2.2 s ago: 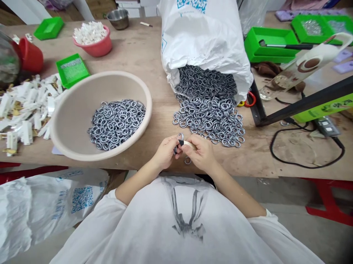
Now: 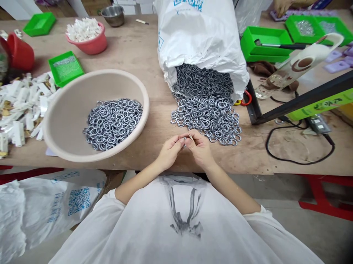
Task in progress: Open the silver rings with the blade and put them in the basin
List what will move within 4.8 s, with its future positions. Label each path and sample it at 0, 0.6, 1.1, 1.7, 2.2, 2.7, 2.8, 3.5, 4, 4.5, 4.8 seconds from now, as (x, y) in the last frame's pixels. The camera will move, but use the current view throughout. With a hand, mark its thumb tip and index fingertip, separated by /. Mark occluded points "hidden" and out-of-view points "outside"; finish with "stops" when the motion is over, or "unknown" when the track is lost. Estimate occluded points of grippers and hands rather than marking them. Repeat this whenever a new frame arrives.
small blade with cream handle: (191, 139) (189, 144) (228, 118) hidden hidden hidden hidden (229, 138) (190, 135) (192, 131) (187, 142)
heap of silver rings: (207, 118) (207, 118) (207, 118) (202, 122) (200, 117) (199, 123) (197, 124) (193, 119) stops
left hand: (187, 138)/(188, 142) (183, 138)/(181, 147) (112, 118)/(119, 112) (194, 115)/(189, 104) (195, 86)/(189, 82) (187, 106)/(183, 100) (182, 112)/(179, 108) (180, 130)/(179, 126) (185, 141)/(181, 141) (188, 144)/(183, 146) (188, 146)/(181, 147)
right hand: (184, 137)/(182, 139) (184, 144)/(189, 151) (221, 117)/(220, 123) (214, 112)/(213, 106) (216, 87)/(215, 83) (194, 97)/(190, 93) (189, 102)/(184, 97) (225, 136)/(218, 130) (183, 138)/(182, 134) (189, 134)/(186, 139) (186, 143)/(187, 150)

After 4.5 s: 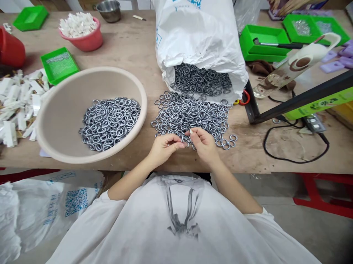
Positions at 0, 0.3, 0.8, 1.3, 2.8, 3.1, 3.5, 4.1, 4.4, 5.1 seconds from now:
small blade with cream handle: (191, 131) (186, 142) (177, 141) (171, 140) (179, 145) (179, 138) (172, 139) (189, 135) (185, 138) (182, 147)
small bunch of silver rings: (181, 141) (181, 141) (184, 151) (147, 146) (173, 143) (155, 153) (147, 154) (178, 142) (177, 144) (174, 144)
left hand: (187, 145)/(182, 146) (187, 146)/(180, 147) (185, 157)/(181, 158) (155, 148)/(154, 144) (177, 152)/(173, 153) (161, 151)/(165, 150) (155, 143)/(153, 148) (181, 136)/(178, 143) (181, 135)/(180, 145) (176, 135)/(173, 146)
right hand: (188, 134)/(185, 139) (185, 143)/(186, 150) (186, 134)/(187, 142) (168, 144)/(169, 141) (179, 141)/(183, 148) (176, 139)/(179, 137) (176, 140)/(175, 140) (181, 136)/(177, 137) (178, 138)/(176, 136) (178, 150)/(184, 154)

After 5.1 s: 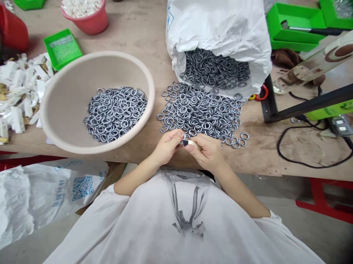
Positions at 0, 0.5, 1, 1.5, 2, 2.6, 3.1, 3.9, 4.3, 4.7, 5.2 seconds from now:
small blade with cream handle: (190, 143) (204, 127) (203, 131) (193, 140) (199, 130) (196, 132) (198, 137) (200, 128) (188, 132) (201, 129) (194, 136)
small bunch of silver rings: (181, 140) (172, 142) (188, 135) (185, 139) (176, 140) (169, 144) (184, 144) (178, 147) (157, 143) (172, 145) (184, 143)
left hand: (185, 130)/(179, 142) (177, 133)/(176, 142) (192, 131)/(188, 139) (189, 130)/(183, 140) (180, 134)/(177, 144) (173, 132)/(171, 138) (191, 137)/(185, 145) (183, 137)/(177, 147) (162, 134)/(163, 137) (179, 132)/(179, 138) (192, 135)/(188, 140)
right hand: (185, 146)/(191, 151) (198, 128)/(202, 128) (193, 130)/(195, 138) (191, 142)/(196, 148) (191, 132)/(193, 138) (189, 134)/(188, 134) (187, 141)/(188, 137) (191, 130)/(193, 135) (188, 134)/(190, 133) (190, 130)/(191, 134) (189, 136)/(186, 135)

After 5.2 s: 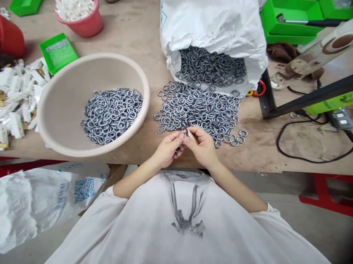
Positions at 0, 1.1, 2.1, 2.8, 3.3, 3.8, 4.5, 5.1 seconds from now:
small blade with cream handle: (191, 135) (186, 124) (185, 132) (187, 134) (182, 142) (196, 117) (187, 129) (192, 135)
small bunch of silver rings: (181, 142) (167, 147) (173, 141) (172, 147) (171, 145) (170, 149) (173, 141) (175, 145)
left hand: (188, 134)/(185, 140) (171, 142)/(170, 150) (177, 130)/(176, 136) (180, 134)/(177, 143) (177, 133)/(173, 141) (176, 139)/(178, 145) (179, 131)/(177, 133) (180, 135)/(178, 142)
right hand: (185, 135)/(183, 134) (179, 125)/(181, 124) (175, 136)/(179, 136) (177, 135)/(179, 134) (176, 144)/(182, 149) (187, 118)/(191, 116) (178, 131)/(181, 133) (184, 137)/(188, 143)

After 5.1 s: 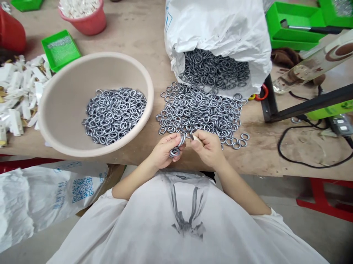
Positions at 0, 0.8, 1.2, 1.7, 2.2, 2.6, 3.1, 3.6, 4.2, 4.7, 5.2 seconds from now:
small blade with cream handle: (195, 138) (189, 143) (188, 145) (187, 140) (193, 135) (206, 129) (256, 125) (224, 130) (204, 130) (195, 138) (252, 127)
small bunch of silver rings: hidden hidden hidden hidden hidden hidden hidden (200, 120) (192, 133) (189, 132) (188, 142)
left hand: (184, 137)/(181, 144) (182, 135)/(178, 142) (183, 135)/(178, 142) (184, 136)/(181, 141) (186, 139)/(183, 144) (180, 143)/(177, 148) (160, 116)/(160, 105) (203, 117)/(197, 124) (198, 125)/(192, 137) (193, 123)/(186, 136) (195, 135)/(191, 143)
right hand: (188, 139)/(191, 145) (183, 143)/(187, 147) (182, 148)/(186, 151) (183, 139)/(184, 132) (183, 137)/(183, 140) (197, 129)/(192, 134) (244, 122)/(242, 132) (215, 132)/(215, 125) (198, 129)/(195, 132) (189, 140)/(194, 146) (240, 126)/(241, 129)

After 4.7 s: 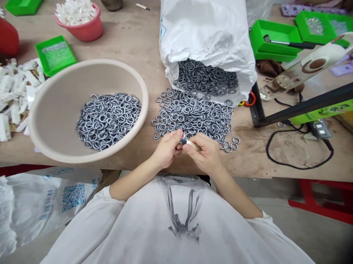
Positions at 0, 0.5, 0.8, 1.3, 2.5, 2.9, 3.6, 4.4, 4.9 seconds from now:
small blade with cream handle: (188, 142) (242, 131) (241, 138) (203, 142) (193, 149) (213, 145) (237, 141) (193, 142) (192, 145)
small bunch of silver rings: (183, 137) (181, 147) (184, 142) (192, 139) (187, 146) (190, 146) (183, 145) stops
left hand: (186, 129)/(180, 141) (188, 140)/(185, 148) (190, 137)/(190, 139) (195, 137)/(192, 144) (195, 137)/(188, 146) (195, 141)/(187, 150) (188, 135)/(188, 140) (187, 134)/(185, 144) (188, 135)/(183, 145)
right hand: (183, 145)/(187, 151) (231, 131)/(233, 133) (233, 138)/(235, 139) (193, 141)/(199, 143) (189, 152)/(191, 155) (205, 136)/(205, 145) (229, 143)/(231, 142) (181, 146)/(186, 137) (187, 148)/(189, 148)

